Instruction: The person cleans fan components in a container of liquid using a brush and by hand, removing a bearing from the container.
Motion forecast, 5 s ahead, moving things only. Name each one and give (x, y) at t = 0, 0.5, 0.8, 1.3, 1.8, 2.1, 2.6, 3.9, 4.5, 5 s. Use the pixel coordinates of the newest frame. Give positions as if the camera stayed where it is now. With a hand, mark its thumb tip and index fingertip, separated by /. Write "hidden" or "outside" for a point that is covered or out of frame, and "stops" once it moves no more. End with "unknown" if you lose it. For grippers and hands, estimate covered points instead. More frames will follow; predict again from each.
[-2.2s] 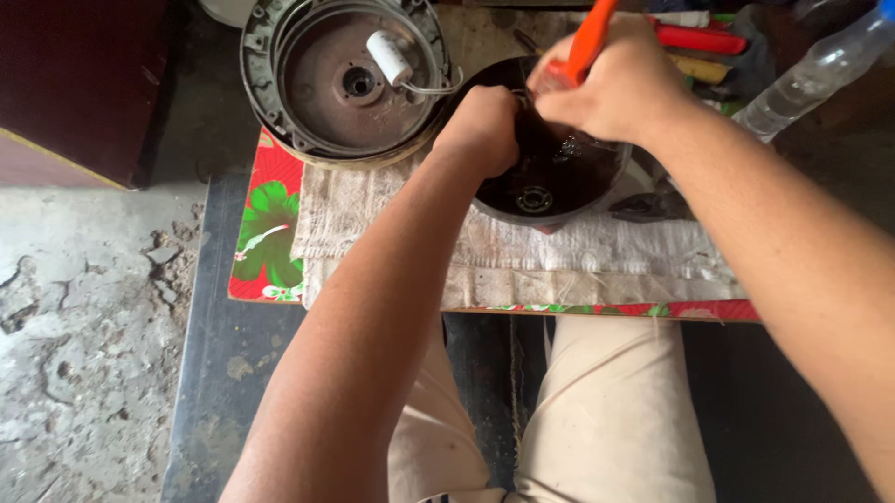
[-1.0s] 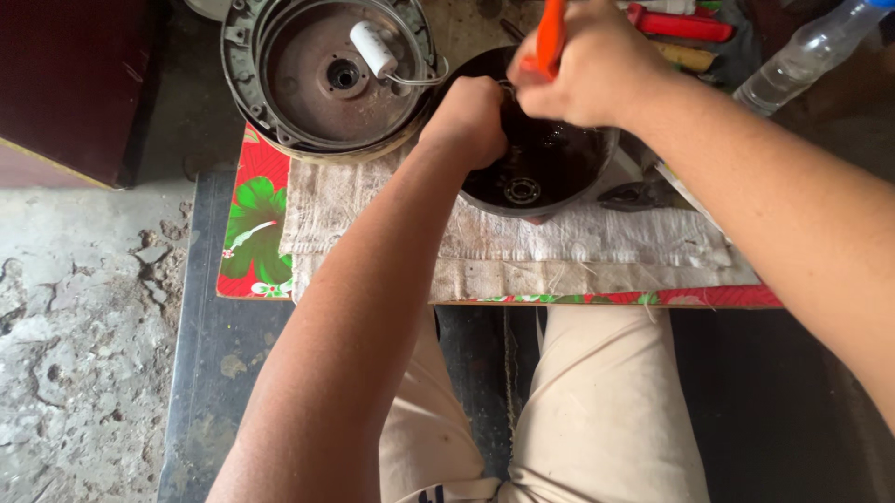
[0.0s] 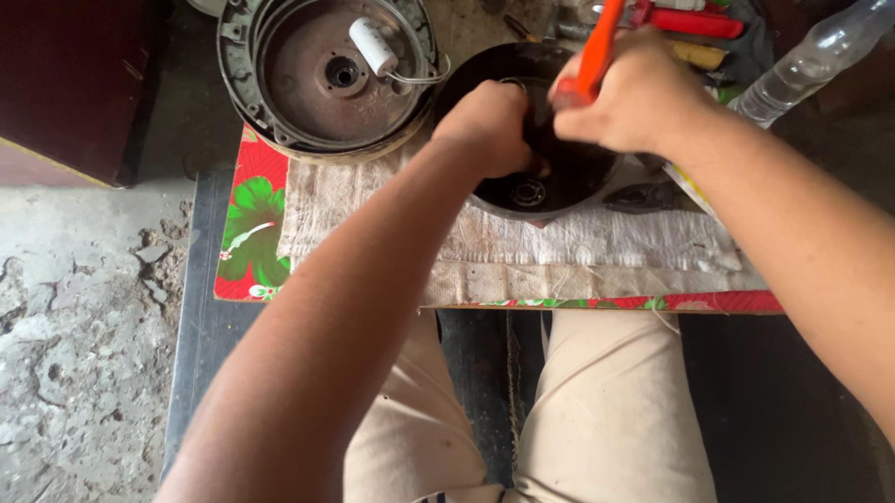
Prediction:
orange-handled paintbrush: (582, 84) (577, 89) (560, 90) (636, 44) (617, 50) (592, 72) (569, 71) (581, 75) stops
steel ball bearing: (515, 92) (515, 91) (514, 90) (547, 168) stops
left hand: (534, 174)/(517, 132) (510, 150)/(508, 122) (509, 145)/(516, 117) (520, 126)/(528, 95) (503, 152)/(513, 130) (504, 154)/(516, 123) (506, 149)/(502, 124) (509, 144)/(509, 115) (502, 134)/(503, 110) (502, 139)/(504, 118)
right hand: (562, 125)/(559, 101) (550, 122)/(568, 103) (536, 116)/(555, 105) (599, 68)/(601, 44) (581, 73)/(578, 48) (565, 117)/(572, 99) (552, 118)/(569, 100) (546, 114)/(533, 92) (553, 96)/(556, 88) (562, 82)/(569, 76)

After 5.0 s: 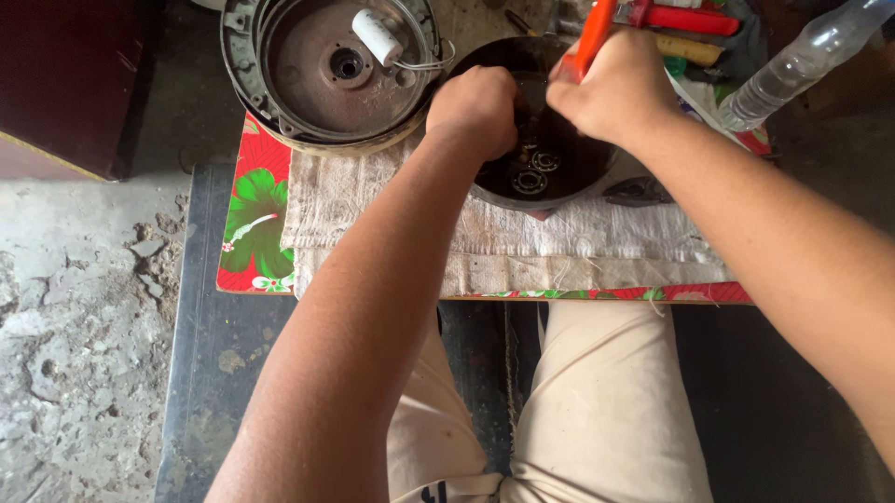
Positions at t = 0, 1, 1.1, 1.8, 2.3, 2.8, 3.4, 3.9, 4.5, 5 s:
orange-handled paintbrush: (580, 61) (599, 45) (575, 60) (586, 63) (613, 42) (581, 57) (572, 71) (551, 86) (561, 68) (592, 78)
left hand: (503, 129)/(504, 107) (512, 126)/(513, 101) (518, 127)/(508, 108) (497, 115)/(498, 102) (498, 139)/(506, 121) (507, 161)/(503, 130) (514, 163)/(499, 137) (515, 166)/(504, 133) (511, 163)/(501, 143) (507, 144)/(489, 110)
right hand: (564, 71)/(571, 65) (547, 67)/(556, 53) (553, 82)/(553, 70) (555, 93)/(563, 72) (560, 71)/(564, 56) (542, 98)/(544, 81) (534, 94)/(534, 86) (535, 124)/(541, 107) (530, 93)/(534, 88) (551, 98)/(545, 82)

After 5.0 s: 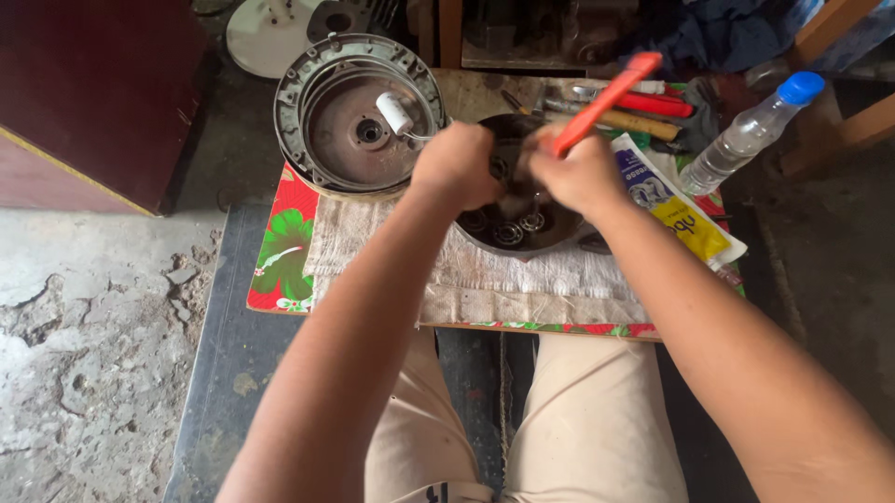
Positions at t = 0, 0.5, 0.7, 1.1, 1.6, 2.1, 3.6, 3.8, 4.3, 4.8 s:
orange-handled paintbrush: (562, 144) (559, 137) (545, 146) (552, 149) (551, 147) (549, 148) (554, 128) (532, 146) (532, 139) (551, 134)
left hand: (495, 192)/(481, 165) (497, 198)/(491, 177) (495, 196)/(501, 172) (494, 199)/(491, 179) stops
right hand: (530, 158)/(526, 145) (527, 153)/(531, 146) (521, 164)/(523, 150) (519, 167)/(524, 153) (519, 169)/(525, 164) (523, 173)/(535, 165) (523, 150)/(524, 148) (509, 169)/(512, 160) (515, 161)/(518, 155) (532, 151)/(535, 144)

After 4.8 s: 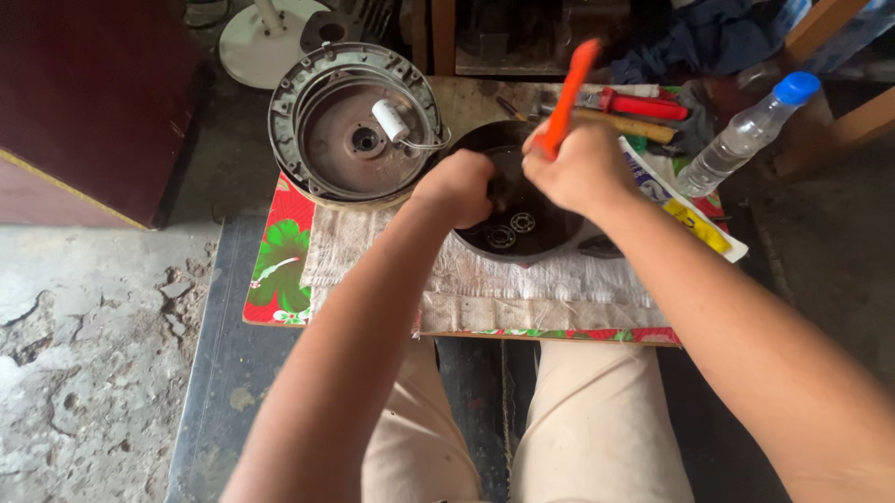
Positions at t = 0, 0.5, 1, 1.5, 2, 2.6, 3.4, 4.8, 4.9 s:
orange-handled paintbrush: (551, 141) (546, 144) (547, 158) (539, 163) (554, 139) (532, 153) (548, 157) (550, 150) (556, 137)
steel ball bearing: (496, 190) hidden hidden hidden hidden hidden hidden hidden (510, 178)
right hand: (532, 158)/(535, 151) (527, 169)/(530, 155) (525, 179)/(526, 166) (522, 180)/(522, 171) (519, 158)/(525, 150) (517, 169)/(539, 169) (525, 173)/(529, 162) (535, 176)/(537, 163) (530, 159)/(533, 149)

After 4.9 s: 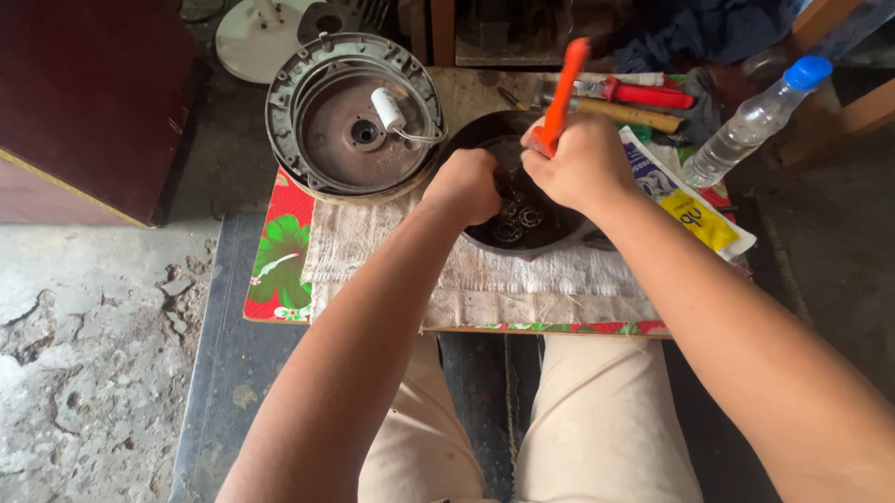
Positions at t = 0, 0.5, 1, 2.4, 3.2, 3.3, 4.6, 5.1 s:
orange-handled paintbrush: (550, 134) (535, 152) (531, 162) (568, 153) (585, 136) (577, 150) (611, 133) (590, 140)
steel ball bearing: (503, 176) hidden hidden hidden (531, 171) (532, 175) (532, 175) hidden
steel ball bearing: (506, 231) (506, 231) (506, 231) (506, 231) (506, 231) (506, 231) (528, 205) (523, 192)
left hand: (491, 201)/(496, 182) (485, 194)/(486, 184) (487, 190)/(491, 182) (502, 204)/(500, 186) (506, 213)/(507, 201) (490, 209)/(486, 193) (530, 233)/(514, 175) (481, 223)/(490, 204)
right hand: (524, 157)/(526, 146) (521, 180)/(534, 176) (510, 177)/(531, 176) (534, 166)/(537, 161) (551, 156)/(551, 147) (547, 167)/(549, 158) (597, 133)/(600, 120) (515, 230)/(500, 170)

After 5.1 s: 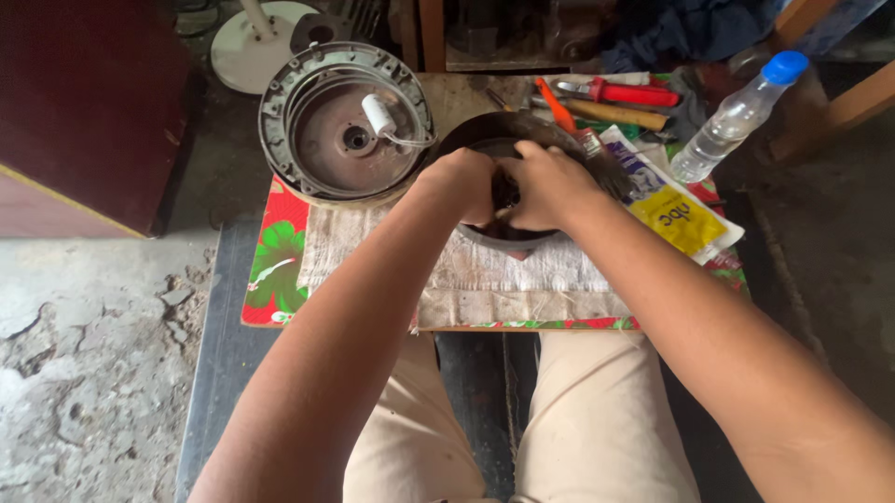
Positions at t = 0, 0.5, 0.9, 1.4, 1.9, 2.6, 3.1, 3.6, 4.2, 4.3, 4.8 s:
steel ball bearing: (516, 184) (511, 172) (517, 186) (521, 184) hidden hidden hidden hidden (521, 186) (530, 200) (549, 196)
left hand: (477, 216)/(486, 197) (492, 215)/(488, 170) (489, 204)/(486, 188) (499, 213)/(491, 189) (475, 192)/(475, 172) (469, 178)/(483, 139) (470, 180)/(487, 135) (470, 179)/(486, 138) (487, 204)/(484, 185) (494, 204)/(485, 188) (485, 182)/(485, 164)
right hand: (511, 223)/(495, 163) (506, 187)/(495, 159) (525, 205)/(508, 171) (531, 196)/(507, 164) (499, 231)/(491, 163) (522, 213)/(503, 201) (513, 239)/(490, 209) (520, 231)/(489, 219) (541, 196)/(511, 168) (539, 225)/(512, 183) (554, 222)/(534, 189)

